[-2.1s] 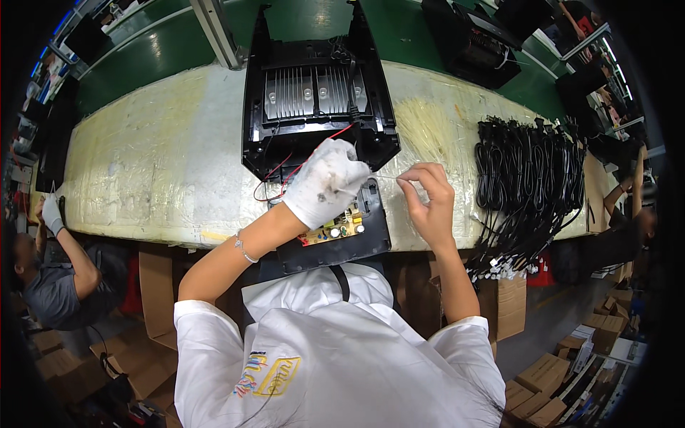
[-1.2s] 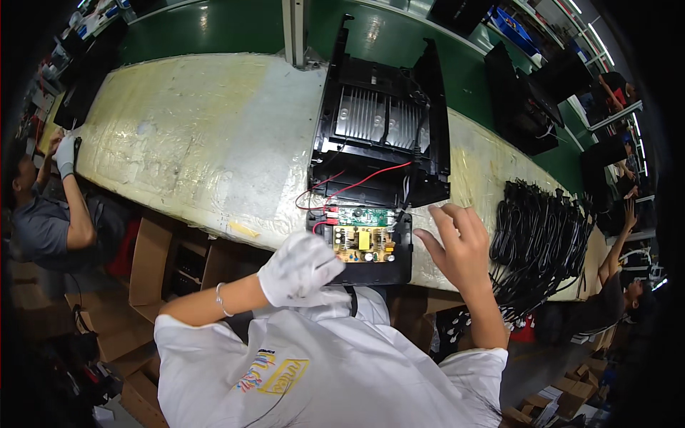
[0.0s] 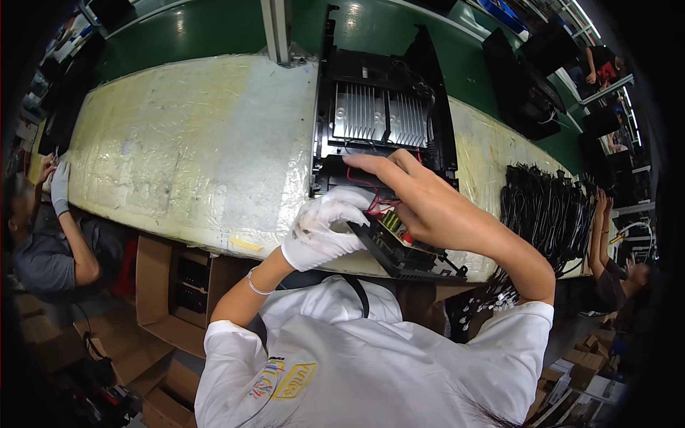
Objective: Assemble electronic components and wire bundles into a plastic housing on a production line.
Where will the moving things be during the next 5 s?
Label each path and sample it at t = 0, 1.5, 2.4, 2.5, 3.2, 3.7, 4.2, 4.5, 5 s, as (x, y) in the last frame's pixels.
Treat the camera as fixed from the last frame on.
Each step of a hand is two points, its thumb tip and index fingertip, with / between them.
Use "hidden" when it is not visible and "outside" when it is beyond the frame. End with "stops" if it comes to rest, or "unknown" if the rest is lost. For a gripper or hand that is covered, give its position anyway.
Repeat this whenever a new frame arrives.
black plastic housing with heat sink: (383, 123) (383, 123) (383, 123) (383, 123) (383, 123) (387, 120) (430, 48) (443, 41) (461, 46)
black ribbed cover with circuit board: (405, 248) (404, 246) (404, 250) (403, 243) (416, 137) (431, 78) (461, 2) (465, 2) (507, 32)
left hand: (367, 244)/(361, 223) (353, 232)/(359, 218) (353, 234)/(356, 220) (358, 236)/(358, 218) (335, 92)/(308, 57) (374, 131)/(352, 67) (424, 28)/(401, 10) (414, 37)/(385, 14) (384, 94)/(376, 71)
right hand: (407, 208)/(362, 165) (399, 223)/(380, 213) (402, 220)/(386, 208) (393, 206)/(390, 175) (443, 69)/(455, 72) (432, 185)/(433, 136) (447, 80)/(455, 65) (452, 82)/(475, 68) (385, 105)/(390, 87)

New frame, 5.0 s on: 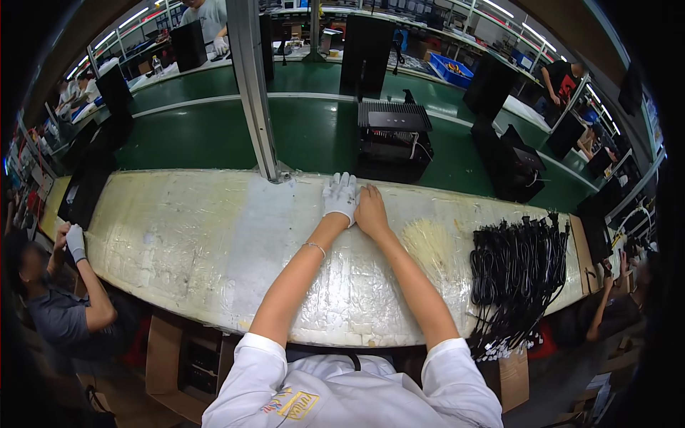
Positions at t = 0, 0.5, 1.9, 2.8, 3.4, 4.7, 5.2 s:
black plastic housing with heat sink: (393, 148) (393, 148) (393, 148) (393, 148) (393, 148) (114, 242) (176, 269)
black ribbed cover with circuit board: hidden hidden hidden hidden hidden (102, 210) (161, 224)
left hand: (358, 195)/(350, 175) (354, 186)/(349, 178) (350, 186)/(350, 180) (352, 184)/(350, 182) (352, 185)/(350, 182) (138, 237)/(127, 243) (221, 285)/(204, 272)
right hand: (360, 204)/(363, 187) (359, 196)/(363, 180) (351, 198)/(354, 186) (352, 197)/(355, 184) (352, 197)/(355, 184) (286, 232)/(284, 210) (254, 289)/(248, 244)

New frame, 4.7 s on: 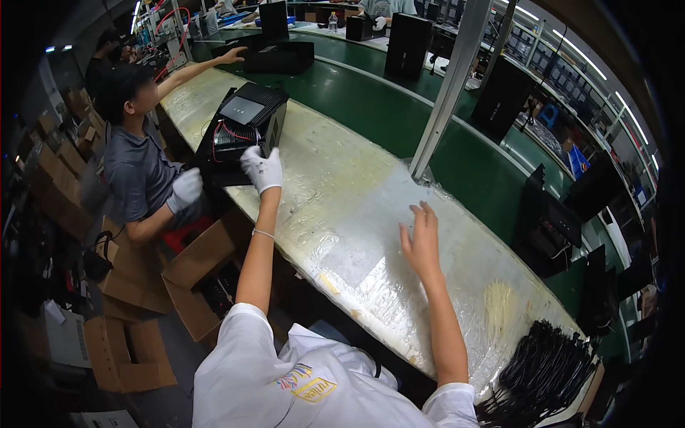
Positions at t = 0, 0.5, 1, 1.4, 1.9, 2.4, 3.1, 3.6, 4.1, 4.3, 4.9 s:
black plastic housing with heat sink: (244, 139) (296, 194) (364, 285) (447, 268) (464, 259) stops
black ribbed cover with circuit board: (250, 107) (309, 153) (390, 260) (482, 246) (412, 333) (378, 336) (399, 344) stops
bundled black power cord: hidden hidden hidden hidden hidden hidden (540, 366) (548, 299) (516, 248) (517, 249) (504, 261)
left hand: (272, 149)/(257, 147) (331, 233)/(326, 213) (367, 237)/(361, 202) (473, 215)/(469, 187) (401, 290)/(417, 283) (336, 352)/(363, 326) (398, 337)/(408, 320) (509, 366)/(520, 335) (530, 248)/(533, 246) (533, 250)/(535, 245) (533, 268)/(512, 259)
right hand: (408, 227)/(418, 208) (353, 254)/(371, 216) (397, 342)/(411, 309) (443, 326)/(475, 291) (462, 349)/(475, 333) (544, 365)/(555, 366) (545, 358)/(553, 358) (534, 311)/(552, 298) (441, 349)/(430, 342) (433, 351)/(433, 342) (431, 342)/(431, 339)

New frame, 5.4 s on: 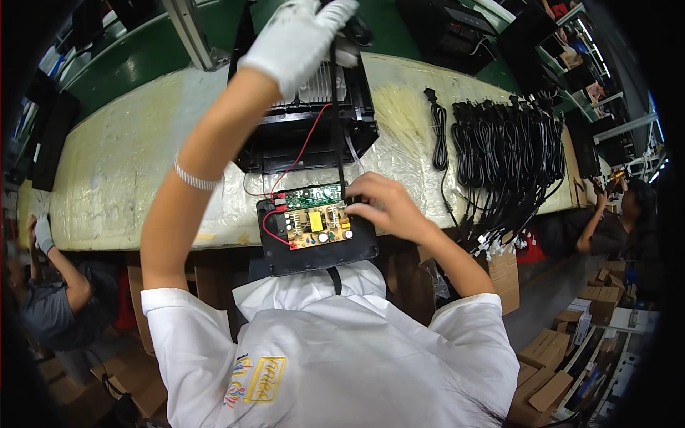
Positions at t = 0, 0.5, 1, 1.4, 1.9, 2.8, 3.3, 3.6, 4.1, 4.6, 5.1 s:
bundled black power cord: (345, 27) (344, 42) stops
thin white cable tie: hidden (385, 136) (365, 172) (365, 171) (339, 159) (362, 171) (364, 169) (361, 170) (361, 174) (371, 165) (372, 155)
left hand: (350, 21)/(341, 22) (325, 178)/(320, 173) (353, 182)/(356, 174) (341, 168)/(341, 165) (337, 168)/(331, 164) (338, 184)/(358, 168) (340, 188)/(363, 171) (337, 185)/(358, 167) (355, 177)/(367, 166) (349, 167)/(338, 160) (366, 157)/(342, 156)
right hand: (352, 208)/(351, 197) (386, 133)/(388, 131) (378, 169)/(375, 168) (378, 172)/(377, 169) (360, 183)/(362, 179) (369, 181)/(373, 173) (368, 177)/(372, 170) (369, 176)/(372, 169) (372, 178)/(374, 171) (390, 166)/(391, 165) (382, 151)/(385, 170)

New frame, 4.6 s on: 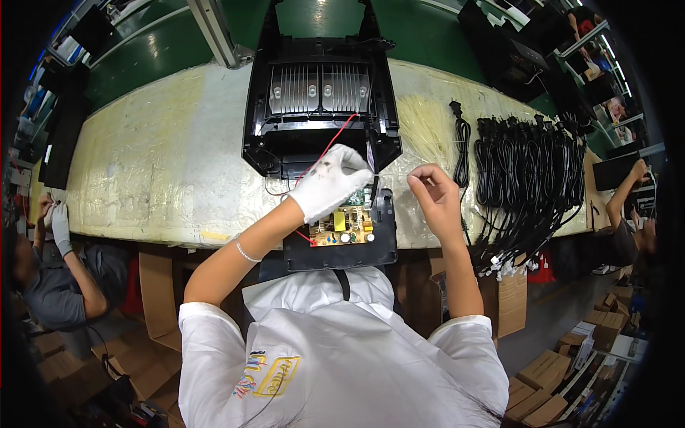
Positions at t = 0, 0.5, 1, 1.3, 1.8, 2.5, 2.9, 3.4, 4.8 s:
black ribbed cover with circuit board: (339, 229) (339, 229) (339, 229) (337, 226) (339, 242) (355, 231) (351, 225) (347, 227) (356, 228)
left hand: (368, 177)/(357, 169) (386, 169)/(362, 166) (338, 266)/(332, 214) (306, 275)/(318, 258) (316, 260)/(307, 240) (318, 224)/(306, 210) (321, 221)/(313, 202) (326, 215)/(313, 201) (318, 222)/(302, 208)
right hand: (410, 179)/(411, 179) (403, 164)/(405, 183) (424, 175)/(426, 183) (335, 180)/(298, 175) (308, 180)/(304, 167) (342, 180)/(299, 157) (340, 199)/(328, 191) (326, 168)/(311, 159) (335, 198)/(329, 192)

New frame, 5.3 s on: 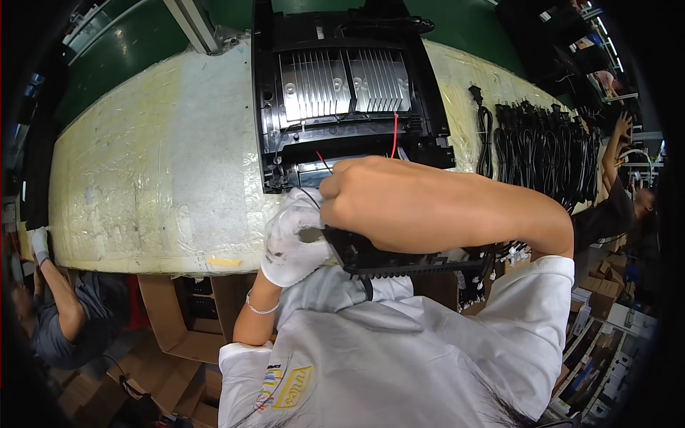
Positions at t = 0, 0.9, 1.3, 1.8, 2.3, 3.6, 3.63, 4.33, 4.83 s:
black plastic housing with heat sink: (348, 94) (348, 94) (348, 94) (348, 94) (348, 94) outside outside outside outside
black ribbed cover with circuit board: (398, 255) (390, 266) (399, 265) (402, 254) (381, 230) outside outside outside outside
left hand: (338, 237)/(325, 226) (338, 244)/(328, 234) (329, 246)/(324, 234) (335, 244)/(331, 229) (294, 170)/(250, 132) outside outside (301, 66)/(292, 48) (300, 74)/(295, 57)
right hand: (371, 222)/(359, 215) (378, 225)/(372, 219) (360, 225)/(352, 209) (363, 217)/(366, 185) (463, 112)/(504, 90) (422, 21)/(432, 4) (422, 21)/(434, 4) (307, 88)/(311, 64) (308, 94)/(311, 74)

